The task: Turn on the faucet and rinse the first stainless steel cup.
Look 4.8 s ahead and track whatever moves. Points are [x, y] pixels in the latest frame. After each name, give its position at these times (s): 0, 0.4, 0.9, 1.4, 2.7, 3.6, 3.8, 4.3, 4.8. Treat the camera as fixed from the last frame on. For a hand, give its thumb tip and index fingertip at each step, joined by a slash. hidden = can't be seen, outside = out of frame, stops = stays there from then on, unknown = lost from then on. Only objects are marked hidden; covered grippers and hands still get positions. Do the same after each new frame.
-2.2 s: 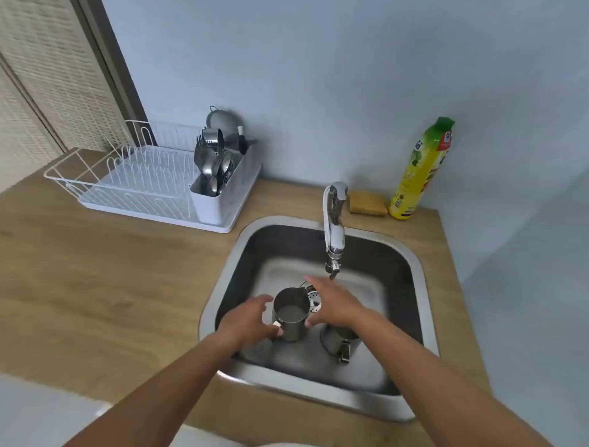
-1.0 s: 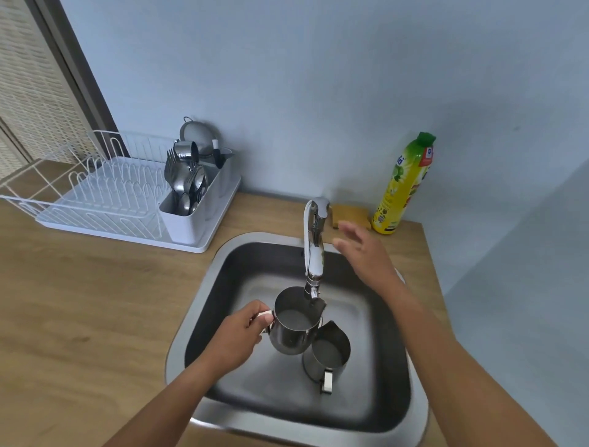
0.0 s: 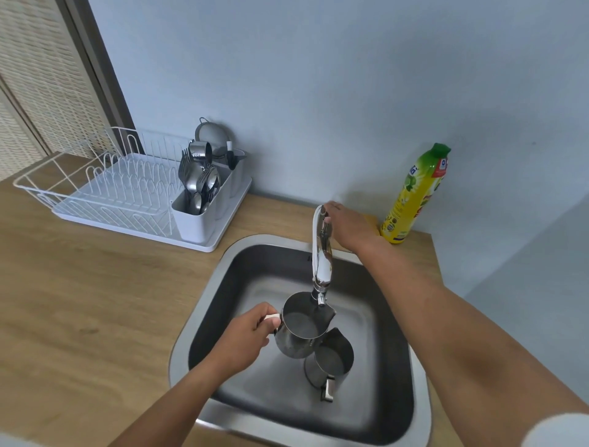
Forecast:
stainless steel cup with handle: [303, 324] [302, 327] [299, 323] [300, 329] [322, 329] [286, 313] [287, 337] [323, 333] [314, 297]
stainless steel cup with handle: [329, 359] [329, 359] [329, 359] [341, 338] [359, 302] stops
left hand: [276, 318]/[278, 325] [276, 319]/[278, 326] [273, 316]/[275, 325] [274, 320]/[277, 329] [304, 336]/[307, 339] [271, 294]/[271, 299] [268, 309]/[267, 320] [297, 331]/[299, 337] [286, 300]/[292, 298]
right hand: [332, 217]/[326, 204] [329, 217]/[325, 210] [330, 340]/[349, 302] [335, 349]/[364, 311] [321, 358]/[339, 305] [284, 343]/[299, 311] [286, 353]/[299, 319] [315, 354]/[336, 300] [306, 327]/[327, 284]

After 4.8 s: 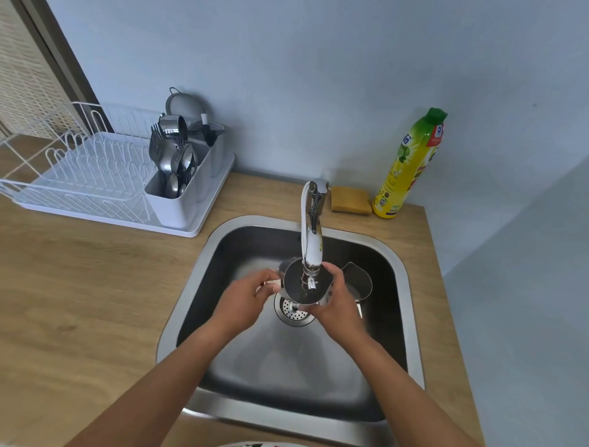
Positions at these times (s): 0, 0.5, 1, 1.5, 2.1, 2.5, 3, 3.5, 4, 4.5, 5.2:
stainless steel cup with handle: [304, 279] [277, 319] [293, 303] [302, 322] [298, 319] [297, 306] [296, 310] [309, 320] [318, 292] [280, 286] [308, 336]
left hand: [275, 284]/[281, 282] [250, 290]/[253, 301] [266, 297]/[267, 306] [272, 302]/[277, 311] [268, 293]/[269, 307] [265, 282]/[268, 298] [265, 288]/[267, 305] [278, 309]/[280, 318] [289, 302]/[290, 302] [262, 275]/[264, 275] [272, 304]/[276, 318]
right hand: [297, 310]/[318, 265] [277, 332]/[292, 299] [290, 329]/[304, 282] [302, 331]/[314, 294] [297, 312]/[308, 294] [304, 286]/[307, 297] [292, 279]/[303, 299] [293, 325]/[313, 287] [310, 312]/[327, 271] [281, 317]/[299, 281] [299, 325]/[321, 302]

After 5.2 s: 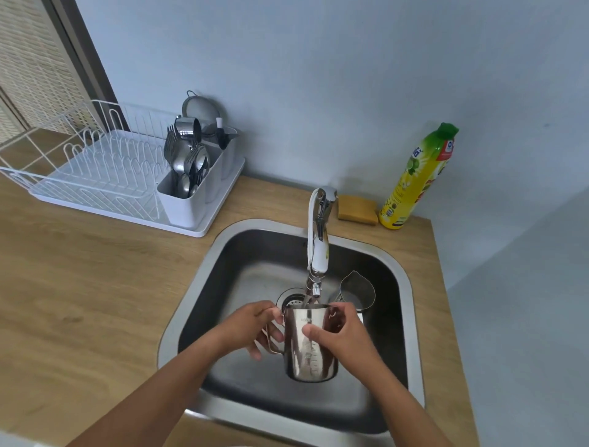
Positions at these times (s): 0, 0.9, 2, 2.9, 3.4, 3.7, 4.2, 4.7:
stainless steel cup with handle: [310, 343] [293, 291] [324, 305] [298, 313] [303, 329] [300, 327] stops
left hand: [276, 308]/[280, 322] [276, 280]/[277, 277] [293, 302]/[295, 306] [269, 301]/[268, 307] [276, 308]/[276, 314] [274, 304]/[274, 311] [273, 302]/[274, 307] [270, 297]/[271, 311]
right hand: [303, 330]/[325, 309] [293, 320]/[311, 275] [317, 329]/[328, 278] [298, 335]/[305, 286] [309, 335]/[313, 296] [306, 333]/[310, 296] [304, 326]/[308, 293] [305, 303]/[306, 306]

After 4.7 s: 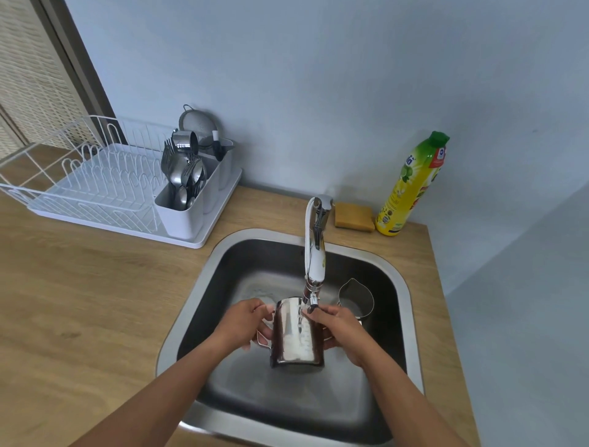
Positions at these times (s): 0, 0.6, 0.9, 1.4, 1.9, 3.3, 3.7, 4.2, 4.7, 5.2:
stainless steel cup with handle: [297, 334] [303, 337] [313, 344] [317, 311] [285, 314] [305, 293] [281, 333] [300, 320] [299, 336] [309, 327]
left hand: [268, 307]/[269, 321] [273, 312]/[273, 324] [281, 323]/[282, 334] [288, 318]/[287, 318] [271, 293]/[271, 299] [281, 295]/[282, 296] [264, 298]/[259, 308] [273, 308]/[269, 315] [273, 311]/[271, 320] [280, 309]/[278, 317]
right hand: [303, 312]/[304, 315] [297, 310]/[307, 309] [297, 330]/[318, 296] [307, 336]/[321, 284] [288, 334]/[303, 299] [304, 320]/[318, 275] [290, 342]/[302, 309] [300, 343]/[313, 298] [301, 343]/[309, 303] [307, 340]/[316, 297]

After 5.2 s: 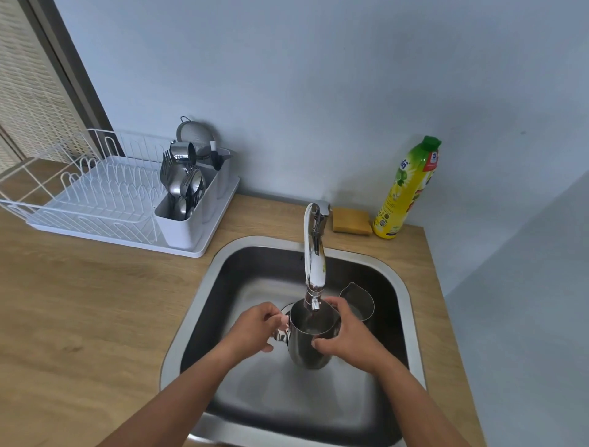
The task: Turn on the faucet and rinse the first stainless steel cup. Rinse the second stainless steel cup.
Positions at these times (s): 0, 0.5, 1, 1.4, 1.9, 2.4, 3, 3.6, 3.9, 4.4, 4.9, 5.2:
stainless steel cup with handle: [312, 333] [314, 341] [312, 343] [309, 345] [300, 344] [267, 297] [257, 293] stops
stainless steel cup with handle: [356, 303] [356, 303] [356, 303] [356, 303] [356, 303] [354, 308] [324, 320] [305, 328] [302, 327] [291, 356] [330, 347] [328, 315]
left hand: [283, 315]/[281, 323] [286, 319]/[284, 324] [283, 312]/[285, 321] [279, 315]/[280, 332] [272, 321]/[273, 338] [249, 298]/[250, 305] [246, 305]/[237, 303] [301, 357]/[300, 306] [308, 341]/[299, 298] [300, 335]/[278, 328] [317, 364]/[313, 336] [316, 344]/[313, 302]
right hand: [311, 346]/[318, 302] [314, 347]/[321, 307] [313, 326]/[318, 311] [313, 313]/[316, 334] [351, 314]/[359, 319] [350, 327]/[353, 335] [335, 347]/[326, 352] [334, 346]/[326, 355] [330, 333]/[323, 340] [323, 327]/[318, 338] [344, 329]/[343, 332] [350, 327]/[348, 323]

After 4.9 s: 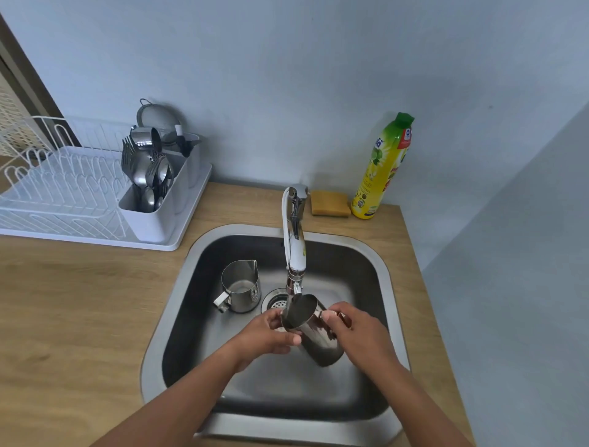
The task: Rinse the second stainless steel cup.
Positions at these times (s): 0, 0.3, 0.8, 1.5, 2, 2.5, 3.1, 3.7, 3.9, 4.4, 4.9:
stainless steel cup with handle: [313, 329] [308, 298] [280, 283] [280, 342] [288, 322] [288, 320] [278, 333] [280, 340] [278, 339] [294, 343] [298, 305]
left hand: [302, 346]/[297, 320] [300, 327]/[294, 286] [279, 309]/[269, 260] [281, 332]/[264, 318] [290, 334]/[271, 302] [288, 332]/[272, 302] [286, 301]/[270, 308] [275, 297]/[276, 322] [275, 299]/[275, 322] [288, 326]/[280, 325] [294, 336]/[280, 295]
right hand: [327, 310]/[326, 314] [333, 308]/[331, 304] [310, 302]/[303, 298] [310, 314]/[308, 323] [321, 308]/[318, 315] [320, 314]/[316, 320] [314, 314]/[310, 326] [315, 316]/[306, 336] [314, 316]/[305, 333] [316, 308]/[314, 322] [321, 308]/[320, 318]

